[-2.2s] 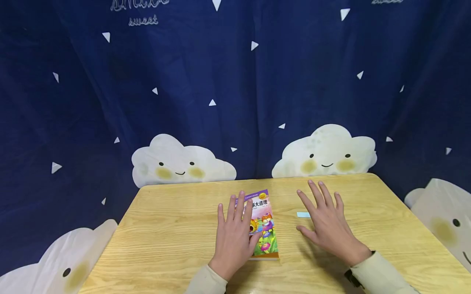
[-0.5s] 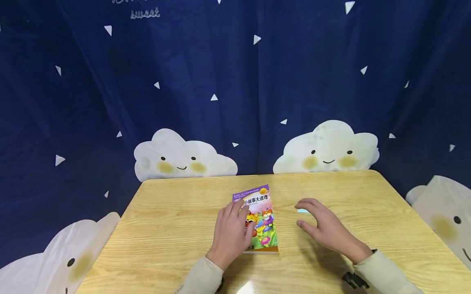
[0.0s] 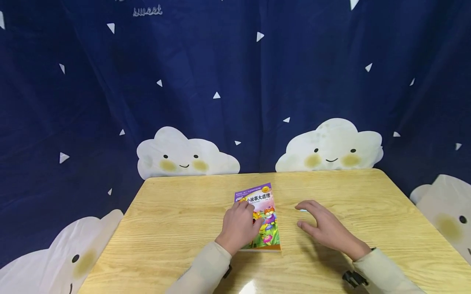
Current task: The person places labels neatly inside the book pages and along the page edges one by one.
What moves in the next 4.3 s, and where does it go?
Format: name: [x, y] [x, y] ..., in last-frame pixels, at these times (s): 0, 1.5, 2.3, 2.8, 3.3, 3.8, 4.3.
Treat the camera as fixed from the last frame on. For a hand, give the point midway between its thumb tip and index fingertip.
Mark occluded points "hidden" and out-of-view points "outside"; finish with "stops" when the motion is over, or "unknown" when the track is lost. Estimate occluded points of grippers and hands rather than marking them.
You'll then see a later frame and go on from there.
left hand: [260, 217] [276, 222] [274, 224] [270, 220] [266, 213] [262, 212] [269, 214]

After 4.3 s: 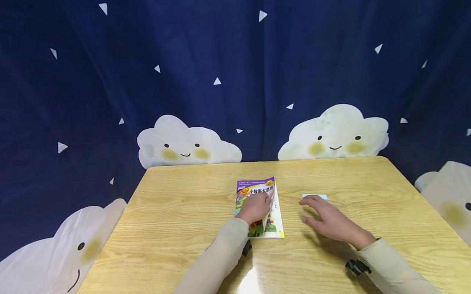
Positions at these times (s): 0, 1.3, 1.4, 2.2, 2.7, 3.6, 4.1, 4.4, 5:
left hand: [271, 203] [269, 194] [269, 194] [231, 193] [224, 206] [234, 200] [248, 216] stops
right hand: [302, 210] [287, 210] [286, 210] [285, 216] [294, 216] [262, 221] [263, 219] [270, 221] [275, 224]

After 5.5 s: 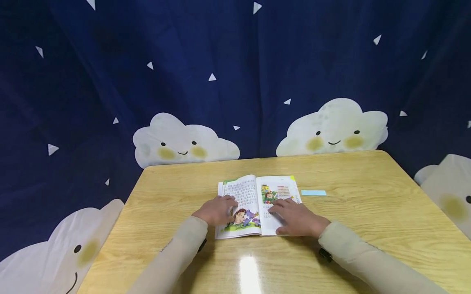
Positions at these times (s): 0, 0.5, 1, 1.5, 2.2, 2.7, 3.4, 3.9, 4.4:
right hand: [274, 221] [275, 220] [280, 215] [297, 203] [312, 192] [318, 187] [316, 191] stops

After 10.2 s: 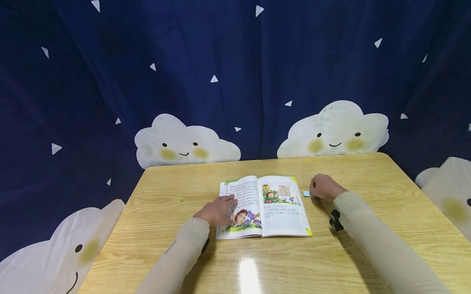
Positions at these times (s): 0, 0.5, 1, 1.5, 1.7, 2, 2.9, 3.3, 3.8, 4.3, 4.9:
right hand: [315, 192] [315, 192] [315, 192] [309, 194] [310, 194] [312, 193] [312, 193] [312, 193] [312, 192] [310, 189] [306, 189]

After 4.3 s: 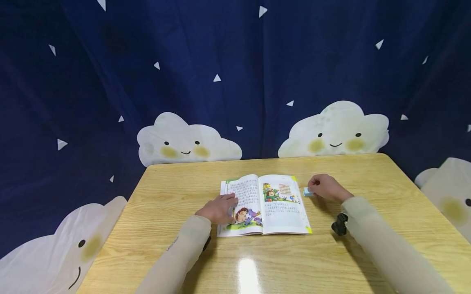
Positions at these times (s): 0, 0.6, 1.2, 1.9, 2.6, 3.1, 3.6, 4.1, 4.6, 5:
light blue sticky label: [308, 190] [304, 189] [295, 186] [289, 187] [288, 189] stops
right hand: [310, 188] [306, 188] [295, 184] [292, 186] [292, 188] [293, 188] [301, 183] [296, 188] [294, 191] [290, 191]

